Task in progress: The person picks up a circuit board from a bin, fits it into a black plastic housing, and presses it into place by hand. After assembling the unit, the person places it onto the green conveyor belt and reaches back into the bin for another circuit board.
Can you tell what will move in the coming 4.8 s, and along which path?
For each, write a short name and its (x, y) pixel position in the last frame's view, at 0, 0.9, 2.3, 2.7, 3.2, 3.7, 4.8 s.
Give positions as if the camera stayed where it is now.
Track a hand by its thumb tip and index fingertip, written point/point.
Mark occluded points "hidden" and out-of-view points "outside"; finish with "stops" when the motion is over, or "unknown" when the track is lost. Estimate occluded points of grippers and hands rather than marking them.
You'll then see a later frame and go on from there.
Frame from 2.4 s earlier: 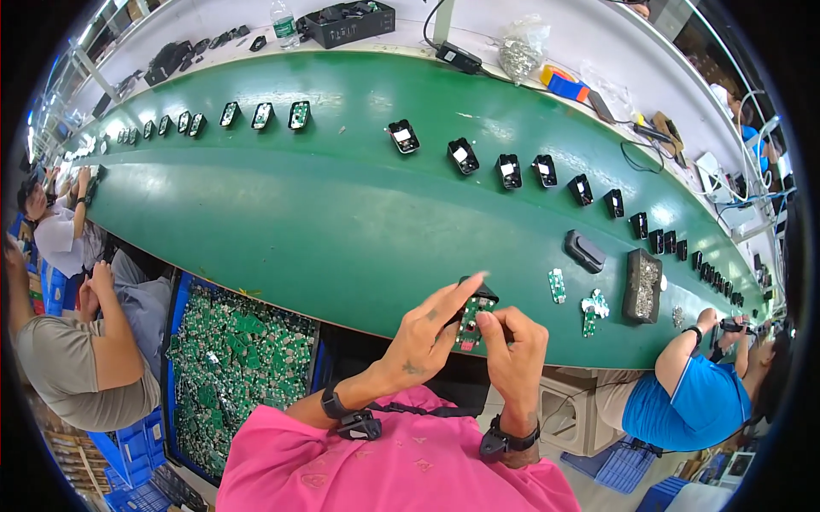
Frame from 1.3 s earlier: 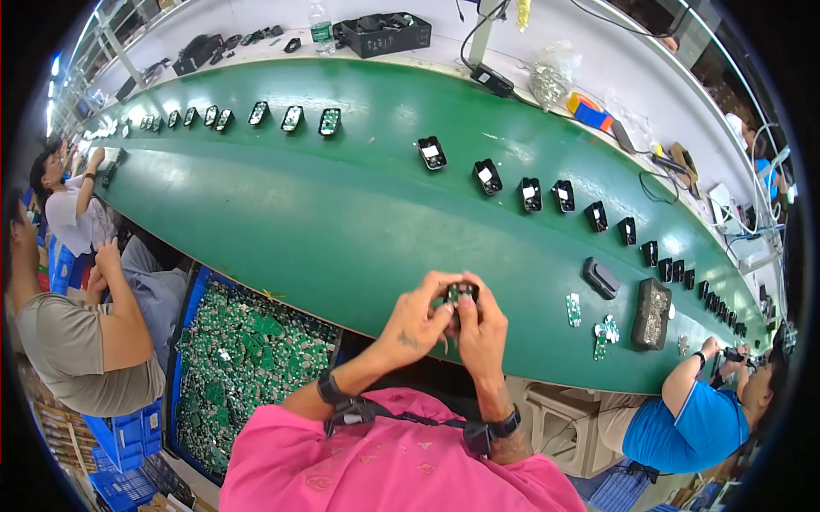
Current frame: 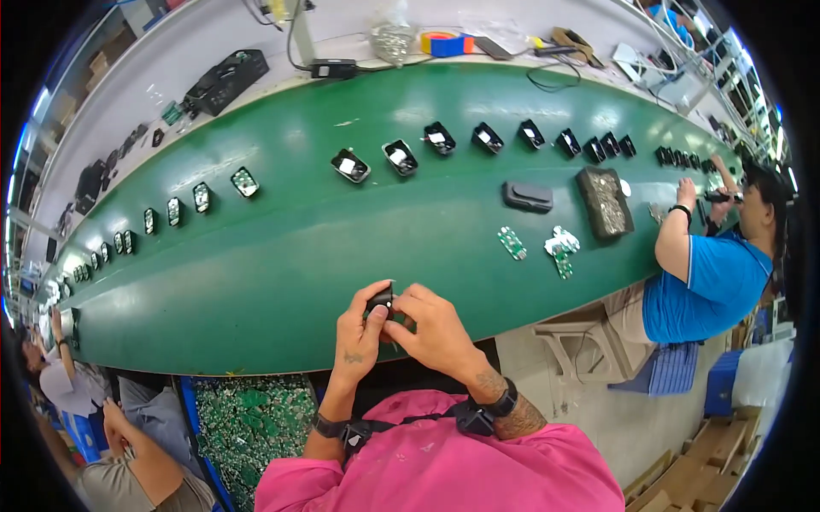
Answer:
black plastic housing: (381, 303) (388, 323) (419, 322) (422, 324) (424, 317) (435, 315) (450, 322)
green circuit board: (511, 243) (529, 275) (441, 329) (461, 314) (453, 326) (443, 322) (458, 335)
left hand: (375, 301)/(377, 280) (399, 324)/(395, 289) (437, 340)/(421, 293) (437, 338)/(421, 289) (439, 336)/(421, 289) (450, 343)/(433, 287) (450, 346)/(437, 295)
right hand: (388, 319)/(392, 303) (528, 262)/(538, 256) (458, 312)/(454, 314) (479, 297)/(474, 303) (470, 310)/(465, 314) (455, 315)/(456, 311) (474, 340)/(473, 337)

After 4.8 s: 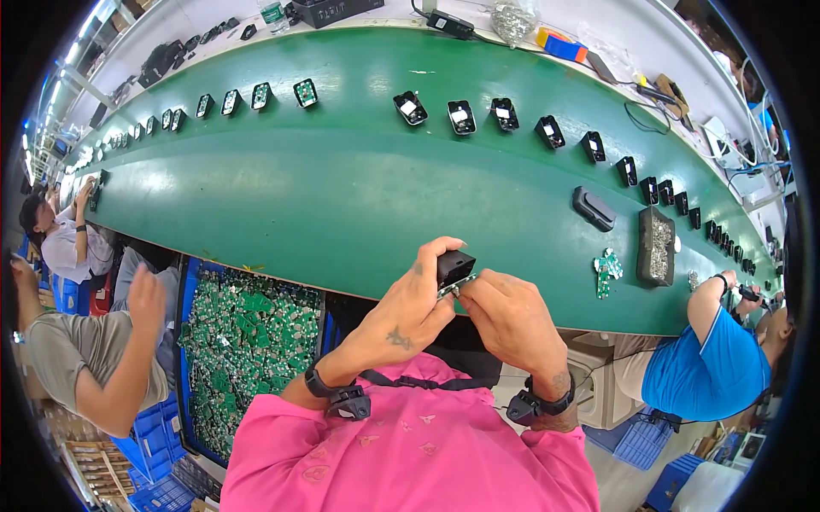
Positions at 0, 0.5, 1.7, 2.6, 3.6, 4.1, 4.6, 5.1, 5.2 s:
black plastic housing: (454, 268) (450, 251) (482, 263) (476, 259) (354, 94) stops
green circuit board: (456, 285) (463, 266) (478, 293) (475, 262) (354, 93) stops
black plastic housing: (410, 108) (410, 108) (410, 108) (410, 108) (410, 108) (470, 197) (487, 258) stops
green circuit board: (602, 285) (602, 285) (602, 285) (602, 285) (608, 279) (621, 296) (510, 260) (488, 265) (486, 266)
left hand: (445, 298)/(450, 242) (448, 290)/(446, 232) (460, 286)/(470, 230) (461, 276)/(470, 234) (403, 120)/(375, 79) (467, 222)/(462, 171) (476, 286)/(488, 227) (483, 284)/(487, 242) (483, 280)/(487, 244)
right hand: (470, 301)/(470, 297) (473, 273)/(477, 264) (486, 288)/(498, 300) (480, 259)/(481, 233) (596, 274)/(605, 272) (614, 294)/(621, 294) (517, 265)/(521, 251) (502, 268)/(511, 256) (500, 269)/(506, 258)

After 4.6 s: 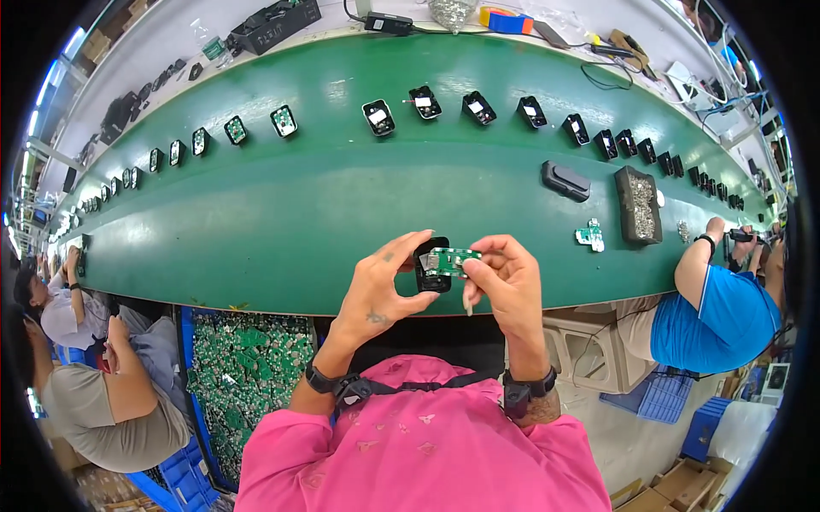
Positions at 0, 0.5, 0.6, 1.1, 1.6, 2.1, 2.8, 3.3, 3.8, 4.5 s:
black plastic housing: (432, 264) (439, 266) (440, 265) (444, 261) (429, 257) (435, 260) (437, 271) (440, 274) (436, 261) (452, 267)
green circuit board: (456, 261) (435, 271) (433, 272) (433, 274) (436, 268) (441, 278) (442, 287) (444, 292) (439, 271) (464, 288)
left hand: (432, 294)/(430, 230) (438, 290)/(436, 245) (438, 286)/(437, 247) (442, 285)/(439, 246) (428, 283)/(422, 234) (429, 291)/(439, 245) (434, 296)/(449, 249) (436, 304)/(450, 257) (435, 294)/(433, 237) (450, 288)/(446, 243)
right hand: (470, 263)/(473, 247) (456, 269)/(464, 254) (454, 271)/(458, 258) (453, 274)/(444, 270) (453, 281)/(456, 281) (458, 288)/(459, 284) (459, 293)/(462, 294) (459, 299)/(464, 298) (468, 274)/(471, 273) (466, 277)/(462, 285)

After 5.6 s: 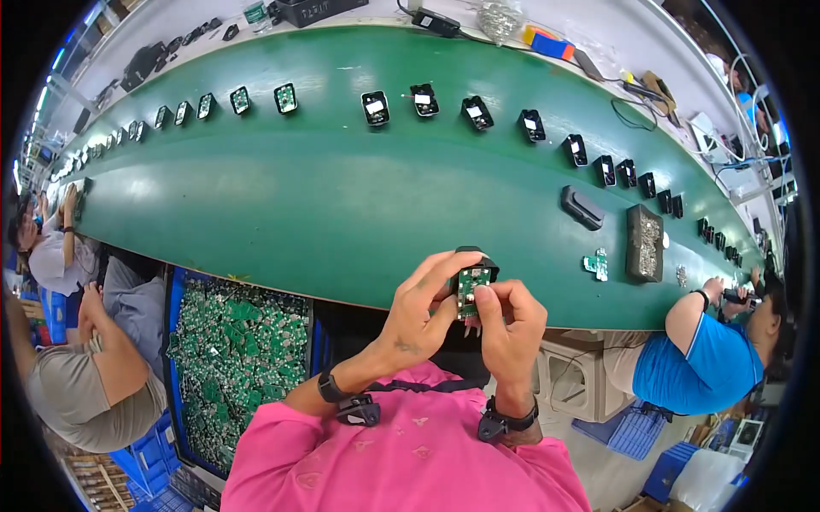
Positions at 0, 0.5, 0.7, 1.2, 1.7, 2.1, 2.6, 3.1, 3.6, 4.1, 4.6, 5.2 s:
black plastic housing: (474, 269) (462, 272) (463, 270) (460, 268) (456, 279) (357, 168) (353, 108) hidden hidden hidden hidden hidden
green circuit board: (471, 289) (459, 277) (462, 274) (459, 269) (455, 278) (355, 167) hidden hidden hidden hidden hidden hidden
black plastic housing: (375, 109) (375, 109) (375, 109) (375, 109) (375, 109) (375, 109) (375, 109) (459, 219) (482, 246) (488, 250) (497, 259) (511, 259)
green circuit board: (601, 264) (601, 264) (601, 264) (601, 264) (601, 264) (601, 264) (600, 258) (604, 272) (485, 255) (485, 260) (488, 269) (506, 280)
left hand: (452, 300)/(471, 252) (449, 283)/(456, 246) (449, 279)/(455, 247) (448, 276)/(454, 246) (442, 286)/(447, 257) (349, 166)/(353, 149) (353, 116)/(342, 83) (453, 243)/(457, 196) (478, 277)/(471, 205) (484, 275)/(487, 237) (482, 279)/(492, 237) (483, 288)/(508, 240)
right hand: (477, 290)/(480, 296) (473, 280)/(481, 286) (468, 276)/(477, 248) (467, 273)/(475, 241) (462, 278)/(460, 247) (398, 229)/(407, 204) (585, 274)/(594, 274) (604, 280)/(603, 276) (497, 255)/(499, 249) (494, 259)/(502, 255) (494, 270)/(486, 270) (502, 294)/(506, 292)

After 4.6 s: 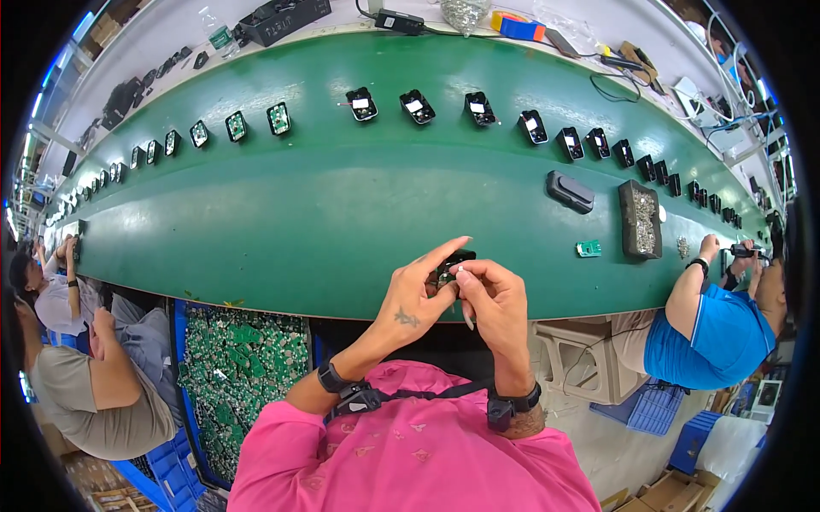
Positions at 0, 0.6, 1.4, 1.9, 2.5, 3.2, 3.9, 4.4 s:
black plastic housing: (456, 264) (455, 265) (465, 276) stops
green circuit board: (447, 275) (456, 289) (460, 299) (466, 302) (465, 297) (463, 307) (467, 297) (469, 278)
left hand: (453, 283)/(459, 238) (448, 295)/(465, 242) (451, 304)/(475, 249) (460, 309)/(481, 249) (474, 314)/(470, 252) (468, 307)/(479, 260) (445, 299)/(457, 258) (453, 291)/(454, 253)
right hand: (462, 273)/(455, 273) (470, 299)/(474, 297) (475, 305)/(482, 304) (483, 310)/(488, 309) (486, 286)/(489, 288) (482, 286)/(482, 305) (476, 289)/(483, 300) (473, 278)/(476, 258)

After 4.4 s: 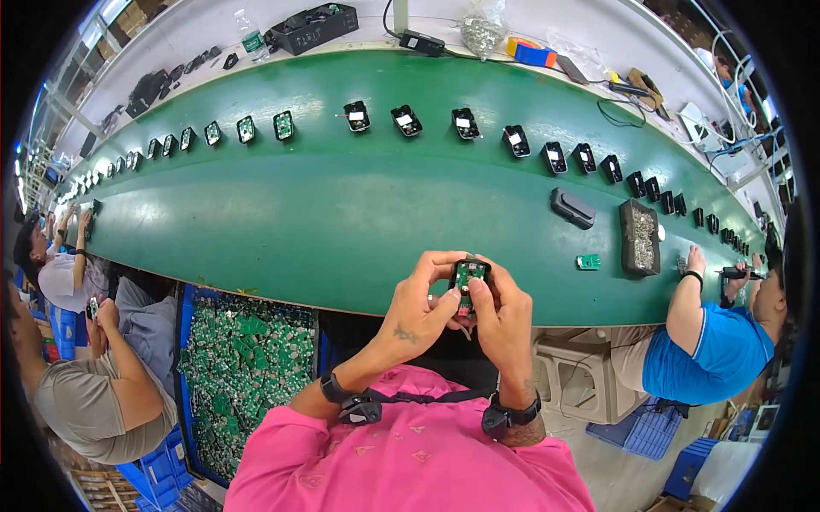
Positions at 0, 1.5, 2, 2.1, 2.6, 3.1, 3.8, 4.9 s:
black plastic housing: (470, 279) (307, 122) stops
green circuit board: (469, 280) (307, 121) stops
black plastic housing: (356, 116) (356, 116) (342, 150) (342, 204) (491, 288) (479, 289) (499, 309) (499, 290)
green circuit board: (588, 262) (588, 262) (588, 262) (588, 262) (588, 262) (596, 252) (500, 324) (494, 306)
left hand: (453, 292)/(456, 257) (302, 134)/(291, 120) (338, 236)/(313, 202) (350, 232)/(334, 198) (464, 272)/(477, 268) (471, 275)/(485, 272) (491, 311)/(500, 294) (490, 316)/(493, 276)
right hand: (473, 280)/(476, 263) (365, 172)/(375, 172) (346, 168)/(354, 169) (355, 229)/(366, 226) (504, 296)/(501, 297) (602, 267)/(603, 270) (517, 324)/(519, 331) (508, 313)/(507, 314)

